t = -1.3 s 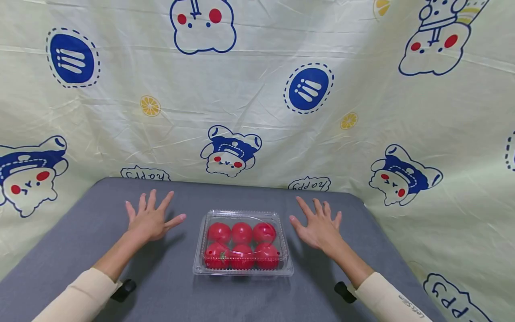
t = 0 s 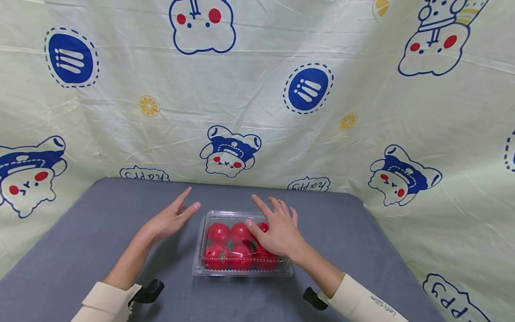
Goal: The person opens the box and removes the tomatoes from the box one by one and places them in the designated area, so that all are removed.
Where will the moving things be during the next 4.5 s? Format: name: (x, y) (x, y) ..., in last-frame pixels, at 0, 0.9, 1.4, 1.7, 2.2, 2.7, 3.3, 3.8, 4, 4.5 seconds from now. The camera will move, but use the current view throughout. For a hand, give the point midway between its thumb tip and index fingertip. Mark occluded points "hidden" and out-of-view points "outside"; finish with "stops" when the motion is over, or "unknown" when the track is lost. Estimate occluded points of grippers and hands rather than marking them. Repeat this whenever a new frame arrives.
left hand: (206, 196) (209, 217) (211, 222) stops
right hand: (260, 210) (230, 228) (222, 236) (219, 239) (215, 245) stops

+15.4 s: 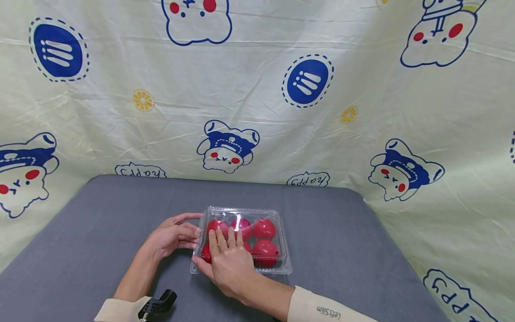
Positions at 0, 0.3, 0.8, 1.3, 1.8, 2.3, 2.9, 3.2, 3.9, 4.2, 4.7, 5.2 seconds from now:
clear plastic clamshell box: (241, 240) (241, 240) (242, 240) (241, 239) (242, 240) (242, 239) (241, 236) (241, 235) (241, 233) (242, 232) (241, 229) (241, 226)
right hand: (213, 244) (212, 244) (211, 244) (215, 247) (222, 250) (230, 248) (251, 238) (260, 235) (271, 219) (275, 215) (283, 202) (293, 191)

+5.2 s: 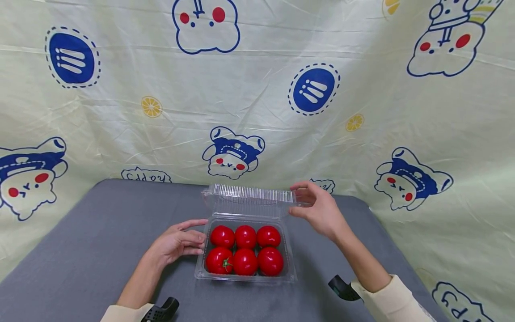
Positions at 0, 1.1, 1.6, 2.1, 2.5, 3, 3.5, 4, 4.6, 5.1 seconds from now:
right hand: (298, 198) (298, 195) (295, 194) (293, 194) (290, 196) (289, 201) (288, 205) (289, 205) (290, 198) (274, 198)

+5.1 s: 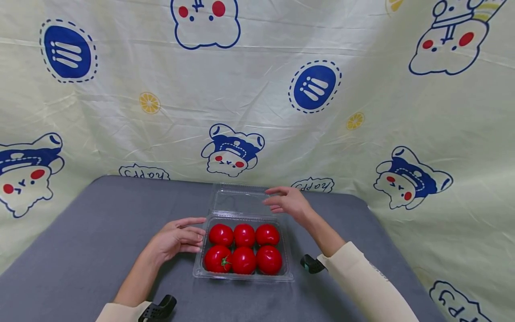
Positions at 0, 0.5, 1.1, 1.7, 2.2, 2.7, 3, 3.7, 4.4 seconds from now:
right hand: (274, 196) (250, 204) (234, 215) (229, 224) (226, 227) (226, 230) (226, 232) (227, 234) (230, 235)

